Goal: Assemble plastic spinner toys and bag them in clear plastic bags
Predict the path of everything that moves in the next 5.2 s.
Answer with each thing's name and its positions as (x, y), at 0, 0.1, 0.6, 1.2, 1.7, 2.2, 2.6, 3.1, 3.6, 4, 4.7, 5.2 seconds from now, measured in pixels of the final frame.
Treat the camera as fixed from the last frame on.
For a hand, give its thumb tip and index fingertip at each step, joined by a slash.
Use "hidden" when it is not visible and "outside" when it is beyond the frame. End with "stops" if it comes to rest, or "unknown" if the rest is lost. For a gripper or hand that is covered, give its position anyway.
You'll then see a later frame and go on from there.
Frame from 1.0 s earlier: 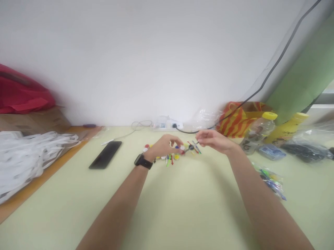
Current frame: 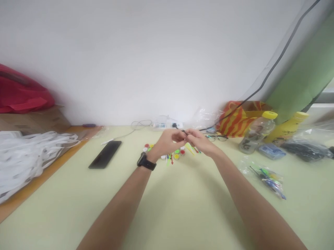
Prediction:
black spinner arrow: (185, 133) (186, 133) (186, 152) (186, 153) hidden hidden hidden hidden hidden hidden hidden hidden
black round spinner base: (185, 134) (184, 137) (182, 158) (177, 159) (173, 161) stops
pile of colorful spinner parts: (166, 155) (166, 155) (166, 155) (166, 155) (166, 155) (166, 153) (165, 153) (162, 154) (160, 156) (161, 156) (156, 157) (156, 157)
clear plastic bag: (264, 178) (264, 178) (264, 178) (264, 178) (264, 178) (264, 178) (264, 178) (264, 178) (264, 178) (264, 178) (249, 172) (224, 168)
left hand: (188, 144)/(186, 142) (187, 147)/(185, 146) (183, 162)/(182, 160) (185, 156)/(184, 159) (175, 145)/(177, 142) (165, 142)/(166, 138) (167, 156)/(170, 146) (160, 154)/(163, 143) (158, 159)/(161, 146) (165, 165)/(170, 153) (176, 159)/(177, 150) (186, 183)/(185, 164)
right hand: (188, 139)/(185, 137) (188, 140)/(184, 137) (190, 144)/(190, 142) (189, 149)/(187, 148) (185, 152)/(182, 150) (179, 148)/(177, 145) (171, 153)/(170, 145) (167, 156)/(167, 146) (164, 156)/(165, 146) (208, 155)/(206, 151) (257, 175)/(253, 167) (237, 167)/(235, 162)

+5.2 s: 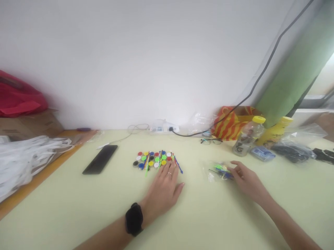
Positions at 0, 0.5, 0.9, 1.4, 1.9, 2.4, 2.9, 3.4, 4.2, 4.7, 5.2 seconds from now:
clear plastic bag: (219, 171) (202, 160) (201, 150) (220, 125) (205, 122) (199, 126) stops
green spinner arrow: hidden hidden hidden (195, 153) (195, 153) (196, 155) (205, 152) (188, 148) (190, 157) (194, 159) (199, 160)
green round spinner base: hidden hidden hidden (194, 155) (194, 155) (196, 156) (192, 152) (187, 148) (182, 154) stops
black spinner arrow: hidden hidden hidden (194, 166) (194, 166) (194, 166) (194, 166) (194, 166) (198, 158) (200, 153) (194, 144)
black round spinner base: hidden hidden hidden (195, 165) (195, 165) (195, 165) (195, 165) (195, 165) (198, 157) (200, 153) (193, 144)
left hand: (183, 186)/(182, 168) (174, 165)/(170, 153) (172, 162)/(169, 154) (182, 171)/(181, 168) (185, 174)/(180, 174) (183, 149)/(182, 149) (185, 151)/(186, 150) (190, 151)/(190, 150) (185, 157)/(185, 156) (183, 161)/(186, 155) (193, 146)/(195, 142)
right hand: (231, 170)/(229, 165) (215, 152)/(210, 148) (209, 141)/(203, 139) (233, 118)/(223, 118) (210, 119)/(210, 115) (196, 159)/(194, 156) (208, 154)/(203, 152) (187, 150)/(188, 148) (197, 166)/(196, 163) (200, 154)/(200, 156) (190, 142)/(192, 143)

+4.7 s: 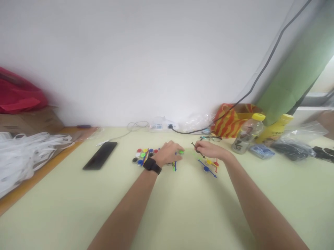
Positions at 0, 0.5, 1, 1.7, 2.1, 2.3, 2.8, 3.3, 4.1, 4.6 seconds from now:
black spinner arrow: (198, 150) (192, 140) (192, 142) (196, 152) stops
black round spinner base: (198, 150) (191, 141) (190, 144) (184, 151) stops
white spinner arrow: hidden hidden hidden (213, 147) (210, 142) (199, 139) (187, 135) (190, 140) hidden hidden
white round spinner base: hidden hidden hidden hidden (211, 142) (200, 141) (187, 137) (186, 143) hidden hidden
left hand: (181, 158)/(184, 152) (191, 143)/(194, 139) (191, 147)/(192, 146) (185, 152)/(185, 153) (185, 155)/(187, 152) (187, 150)/(188, 145) (190, 139)/(188, 136) (191, 146)/(190, 145) (185, 162)/(185, 156) (186, 159)/(183, 155)
right hand: (198, 151)/(198, 152) (188, 139)/(190, 140) (192, 145)/(189, 143) (212, 153)/(211, 151) (209, 145)/(206, 145) (201, 141)/(198, 140) (189, 136)/(190, 137) (191, 144)/(189, 143) (188, 153)/(187, 153) (188, 153)/(186, 154)

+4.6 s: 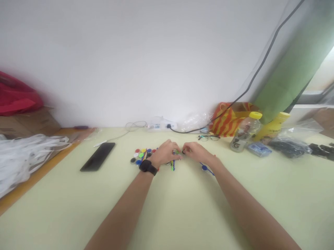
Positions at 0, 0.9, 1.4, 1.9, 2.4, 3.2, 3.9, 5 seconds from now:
yellow spinner arrow: hidden (207, 157) (189, 140) (197, 144) (193, 151) (193, 151) (193, 151) hidden
yellow round spinner base: hidden (207, 157) (188, 141) (184, 157) stops
blue spinner arrow: (207, 169) (207, 169) (207, 169) (207, 169) (206, 165) (192, 145) (190, 154) (190, 154)
blue round spinner base: (204, 168) (204, 168) (204, 168) (204, 168) (204, 164) (184, 158) hidden hidden
red spinner arrow: (214, 166) (214, 166) (214, 166) (214, 166) (214, 166) (214, 166) (216, 160) (191, 151)
red round spinner base: (214, 164) (214, 164) (214, 164) (214, 164) (214, 164) (214, 164) (215, 159) (187, 162)
left hand: (184, 159)/(181, 155) (183, 147)/(182, 146) (191, 147)/(192, 145) (190, 163)/(189, 162) (187, 158)/(188, 153) (188, 164)/(187, 163) (184, 163)/(186, 157) (188, 168)/(189, 169)
right hand: (186, 152)/(184, 153) (210, 160)/(208, 157) (191, 145)/(190, 145) (198, 151)/(197, 151) (206, 167)/(204, 164) (192, 148)/(189, 148) (217, 163)/(215, 160) (193, 148)/(192, 145)

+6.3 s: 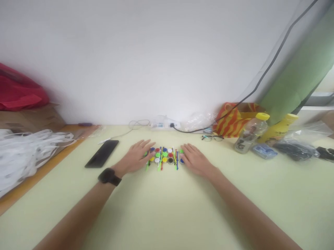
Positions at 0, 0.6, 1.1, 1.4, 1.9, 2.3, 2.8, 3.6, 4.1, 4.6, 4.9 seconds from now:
left hand: (154, 153)/(156, 143) (164, 157)/(166, 147) (156, 148)/(158, 141) (145, 141)/(149, 141) (126, 135)/(141, 135) (109, 139)/(130, 135) (110, 138)/(131, 135) (116, 136)/(133, 135) (144, 140)/(139, 151) (177, 196)/(163, 200) (176, 194)/(168, 199)
right hand: (182, 155)/(181, 147) (182, 157)/(180, 148) (192, 157)/(192, 147) (197, 154)/(195, 146) (212, 141)/(202, 141) (230, 144)/(215, 140) (229, 144)/(214, 140) (226, 142)/(211, 140) (196, 155)/(194, 157) (187, 162)/(185, 162) (193, 162)/(192, 163)

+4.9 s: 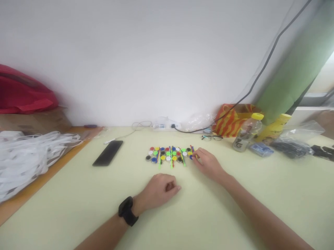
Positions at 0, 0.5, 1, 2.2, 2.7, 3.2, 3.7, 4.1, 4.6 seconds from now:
blue spinner arrow: (193, 153) (193, 153) (194, 152) (196, 149) (190, 167) (180, 179) (180, 182) (177, 182) (177, 181)
blue round spinner base: (192, 158) (181, 185) (181, 185) (181, 185) (181, 185) (181, 185) (182, 184) (180, 183) (173, 181)
left hand: (178, 188)/(171, 192) (179, 190)/(180, 186) (179, 190)/(182, 186) (179, 188)/(181, 183) (177, 177)/(175, 182) (180, 181)/(182, 182) (180, 184)/(181, 185) (184, 188)/(185, 185) (182, 185)/(183, 185)
right hand: (194, 159)/(192, 160) (188, 174)/(187, 173) (196, 159)/(198, 161) (200, 157)/(202, 160) (200, 172)/(204, 175) (191, 182)/(194, 181) (188, 186)/(191, 183) (186, 184)/(188, 179) (184, 184)/(184, 184)

